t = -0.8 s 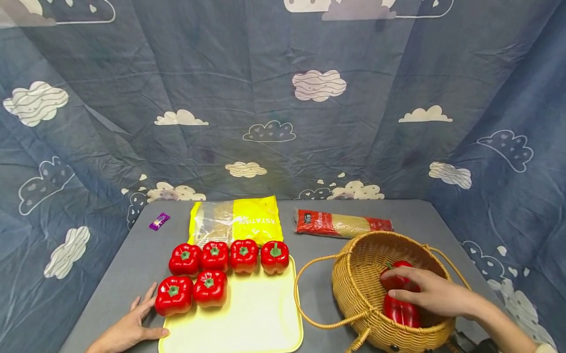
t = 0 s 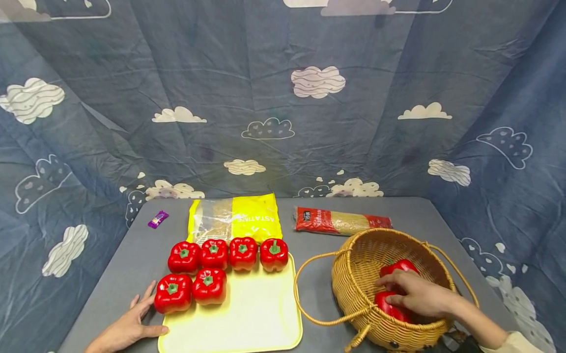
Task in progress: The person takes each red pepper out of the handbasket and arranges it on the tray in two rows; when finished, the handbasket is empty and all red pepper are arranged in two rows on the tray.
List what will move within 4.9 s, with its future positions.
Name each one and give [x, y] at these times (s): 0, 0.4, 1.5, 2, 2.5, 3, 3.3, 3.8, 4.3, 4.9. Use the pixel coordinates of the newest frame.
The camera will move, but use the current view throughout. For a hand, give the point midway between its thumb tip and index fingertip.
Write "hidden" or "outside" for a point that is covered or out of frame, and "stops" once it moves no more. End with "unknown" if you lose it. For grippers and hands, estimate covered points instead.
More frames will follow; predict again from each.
red bell pepper: [394, 305] [392, 305] [387, 300] [379, 291] [379, 280] [380, 270] [382, 269] [382, 268] [384, 267] [384, 264]
right hand: [387, 292] [385, 293] [383, 289] [382, 276] [388, 264] [389, 255] [387, 257] [388, 256] [391, 255] [394, 253]

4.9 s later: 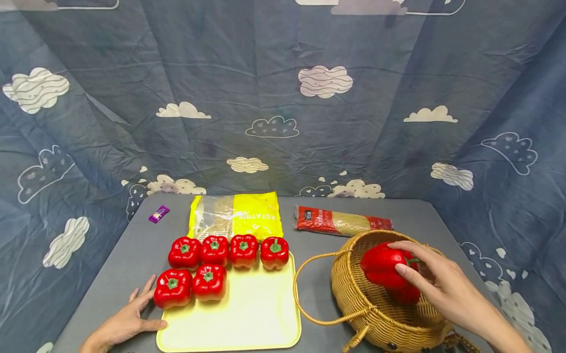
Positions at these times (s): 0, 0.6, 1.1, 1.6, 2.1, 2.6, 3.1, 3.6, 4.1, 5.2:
red bell pepper: [386, 266] [382, 262] [368, 262] [350, 263] [328, 271] [304, 276] [279, 286] [270, 284] [261, 277] [251, 275]
right hand: [396, 255] [385, 251] [370, 251] [353, 253] [332, 259] [305, 266] [276, 276] [264, 278] [254, 272] [244, 274]

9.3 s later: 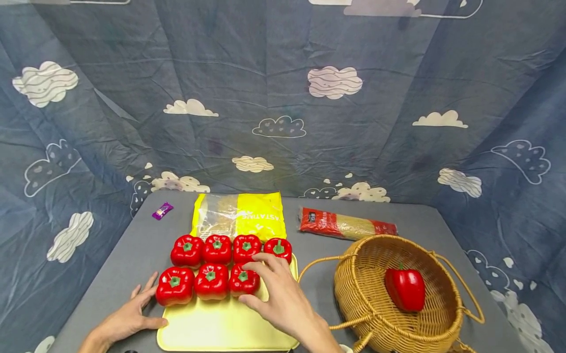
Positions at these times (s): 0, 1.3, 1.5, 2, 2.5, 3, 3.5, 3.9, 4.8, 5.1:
red bell pepper: [405, 289] [405, 289] [405, 289] [405, 289] [405, 289] [404, 289] [403, 287] [402, 288] [395, 278] [394, 276]
right hand: [250, 281] [372, 263] [386, 273] [399, 275] [398, 276] [397, 277] [395, 281] [394, 282] [389, 272] [387, 266]

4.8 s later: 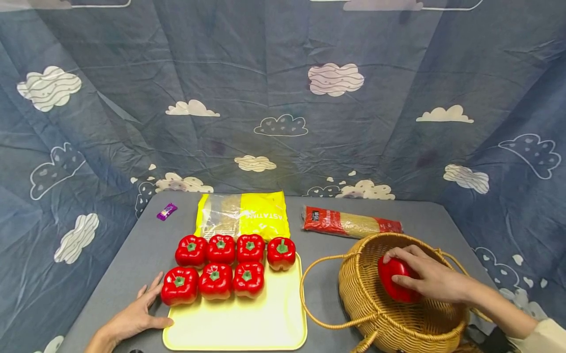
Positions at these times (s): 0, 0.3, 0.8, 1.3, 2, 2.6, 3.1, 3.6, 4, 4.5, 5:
red bell pepper: [400, 277] [399, 275] [395, 269] [381, 260] [355, 253] [324, 249] [305, 249] [284, 256] [282, 263] [282, 268] [281, 274]
right hand: [394, 271] [392, 265] [390, 259] [379, 250] [351, 247] [321, 247] [304, 252] [283, 258] [280, 265] [282, 271] [282, 275]

